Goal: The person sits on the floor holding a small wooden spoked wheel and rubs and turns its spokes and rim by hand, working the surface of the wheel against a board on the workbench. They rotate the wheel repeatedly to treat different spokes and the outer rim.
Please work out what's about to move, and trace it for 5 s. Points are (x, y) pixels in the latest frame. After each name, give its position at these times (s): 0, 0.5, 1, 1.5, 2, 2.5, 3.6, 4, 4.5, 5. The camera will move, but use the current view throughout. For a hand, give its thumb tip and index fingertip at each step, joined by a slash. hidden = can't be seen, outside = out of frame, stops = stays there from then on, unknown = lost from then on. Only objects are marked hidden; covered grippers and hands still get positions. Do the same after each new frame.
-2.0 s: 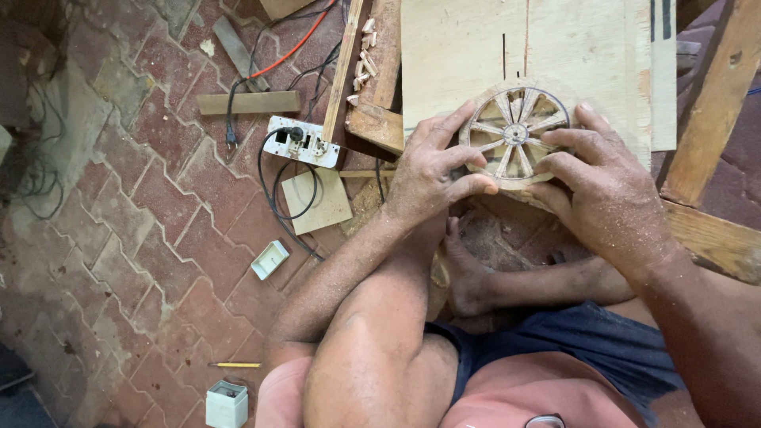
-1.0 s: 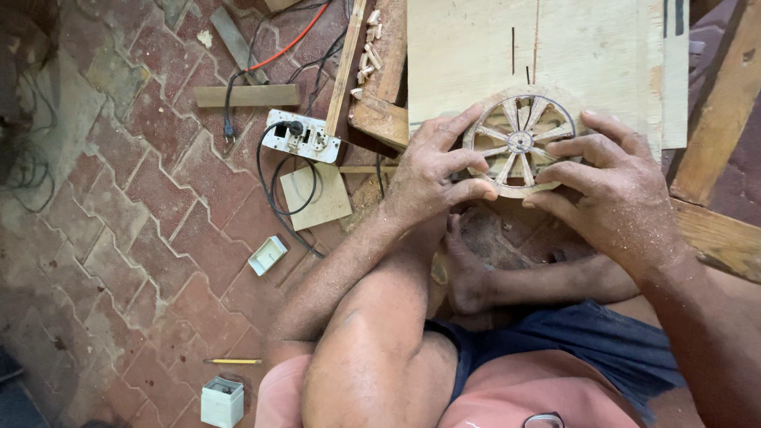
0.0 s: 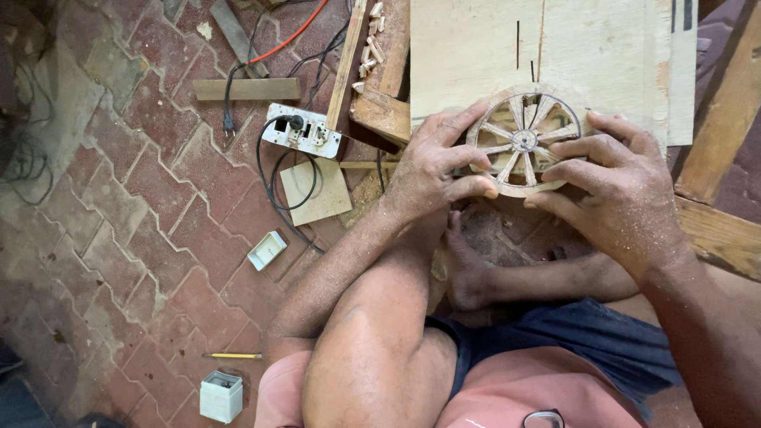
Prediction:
wooden spoked wheel: (524, 140) (524, 140) (523, 138) (523, 134) (525, 132) (527, 131) (531, 124) (530, 120) stops
left hand: (491, 195)/(481, 167) (493, 196)/(480, 168) (492, 195)/(478, 164) (492, 191)/(477, 163) (495, 190)/(479, 160) (498, 189)/(479, 160) (500, 181)/(483, 153) (501, 179)/(484, 150) stops
right hand: (537, 203)/(553, 179) (538, 203)/(554, 179) (534, 201)/(551, 175) (535, 198)/(551, 171) (537, 197)/(552, 170) (540, 195)/(554, 170) (546, 186)/(559, 165) (545, 184)/(557, 163) stops

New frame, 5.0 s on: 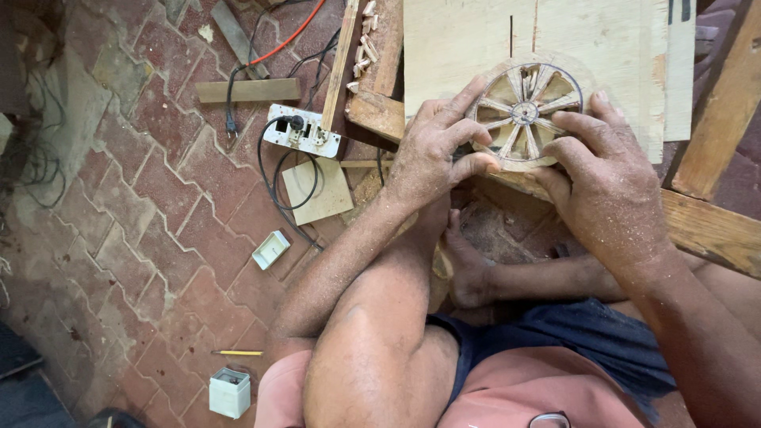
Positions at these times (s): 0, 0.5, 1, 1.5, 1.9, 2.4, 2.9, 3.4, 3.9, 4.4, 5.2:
left hand: (496, 171)/(478, 145) (495, 175)/(480, 148) (498, 172)/(484, 146) (502, 173)/(486, 148) (502, 171)/(487, 145) (501, 175)/(487, 149) (499, 173)/(495, 146) (498, 173)/(498, 149) (497, 171)/(499, 144) (503, 169)/(488, 134) (508, 169)/(491, 135)
right hand: (541, 176)/(550, 153) (539, 182)/(550, 158) (541, 180)/(552, 152) (543, 179)/(554, 153) (543, 179)/(554, 151) (543, 180)/(553, 153) (555, 181)/(563, 150) (560, 179)/(568, 148) (563, 174)/(570, 145) (569, 169)/(577, 141) (579, 161)/(579, 130)

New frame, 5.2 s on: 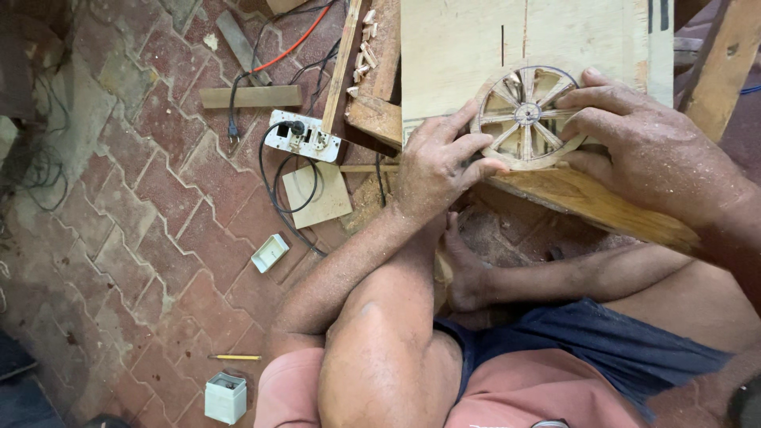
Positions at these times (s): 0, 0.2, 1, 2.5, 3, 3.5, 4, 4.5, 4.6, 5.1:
left hand: (503, 172)/(486, 138) (503, 173)/(486, 141) (500, 169)/(486, 138) (494, 173)/(479, 140) (495, 174)/(481, 139) (499, 177)/(479, 137) (499, 177)/(478, 137) (491, 183)/(471, 143) (489, 186)/(468, 146) (481, 193)/(460, 155)
right hand: (571, 164)/(570, 134) (571, 165)/(570, 135) (569, 166)/(572, 139) (563, 168)/(566, 140) (562, 172)/(568, 145) (559, 173)/(566, 148) (566, 175)/(568, 147) (566, 180)/(572, 154) (562, 181)/(571, 155) (551, 188)/(561, 165)

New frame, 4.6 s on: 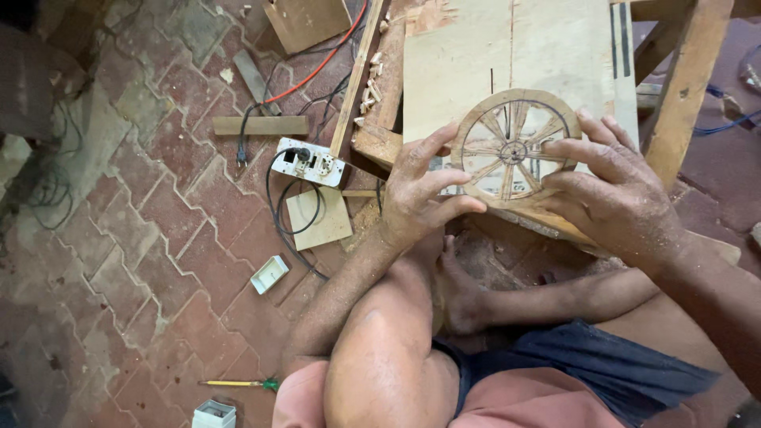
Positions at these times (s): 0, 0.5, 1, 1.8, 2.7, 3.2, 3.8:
wooden spoked wheel: (515, 150) (509, 156) (508, 157) (520, 151) (512, 156) (499, 174) (503, 149)
left hand: (482, 210)/(462, 173) (475, 217)/(455, 180) (476, 219)/(455, 182) (483, 214)/(458, 177) (476, 217)/(455, 177) (465, 226)/(447, 176) (473, 200)/(455, 149)
right hand: (548, 207)/(555, 183) (539, 213)/(547, 192) (539, 215)/(548, 193) (548, 208)/(560, 189) (539, 216)/(551, 193) (534, 228)/(538, 204) (534, 200)/(539, 179)

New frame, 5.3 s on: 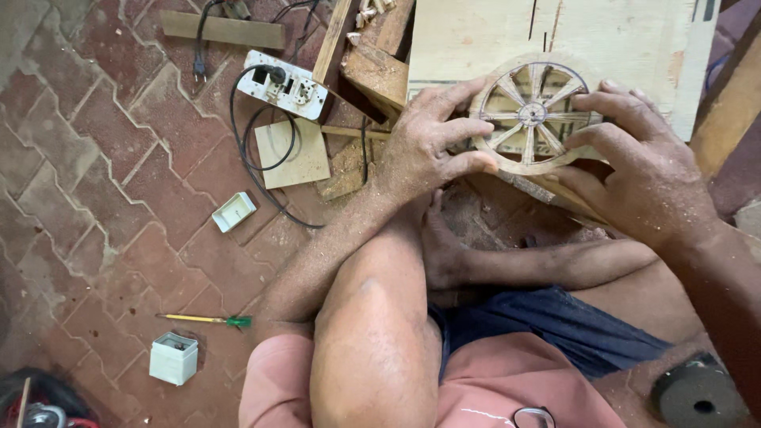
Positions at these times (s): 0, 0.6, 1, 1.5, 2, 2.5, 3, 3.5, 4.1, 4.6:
right hand: (561, 178)/(575, 146) (574, 179)/(587, 145) (573, 180)/(589, 144) (572, 177)/(587, 145) (572, 173)/(587, 142) (574, 168)/(588, 139) (568, 186)/(578, 155) (572, 181)/(581, 150) (567, 178)/(579, 148) (561, 174)/(572, 149)

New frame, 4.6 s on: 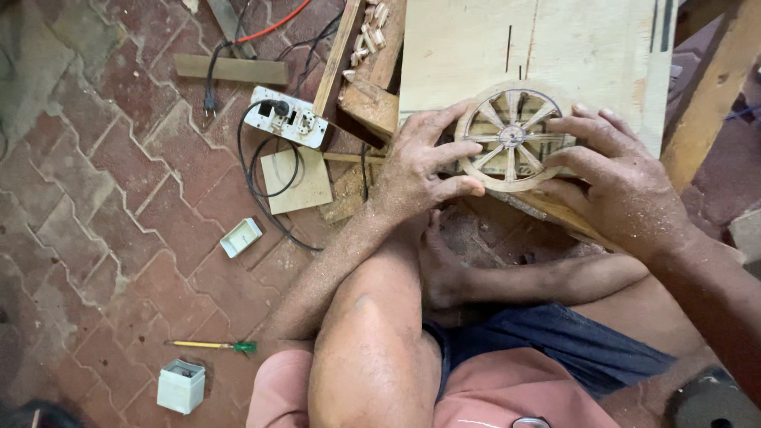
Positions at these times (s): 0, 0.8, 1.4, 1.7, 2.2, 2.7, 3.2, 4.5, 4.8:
wooden spoked wheel: (512, 136) (539, 117) (535, 132) (511, 148) (528, 156) (536, 103) (548, 49) (526, 60) (527, 64)
left hand: (479, 191)/(473, 148) (493, 179)/(490, 142) (479, 196)/(479, 152) (453, 164)/(447, 114) (498, 161)/(494, 97) (483, 117)/(472, 49) (473, 56)/outside (494, 33)/(492, 5) (498, 39)/(493, 13)
right hand: (544, 191)/(552, 167) (564, 184)/(576, 159) (549, 200)/(568, 180) (520, 223)/(566, 186) (591, 166)/(599, 140) (598, 131)/(606, 106) (621, 60)/(628, 13) (567, 100)/(602, 31) (566, 105)/(599, 39)

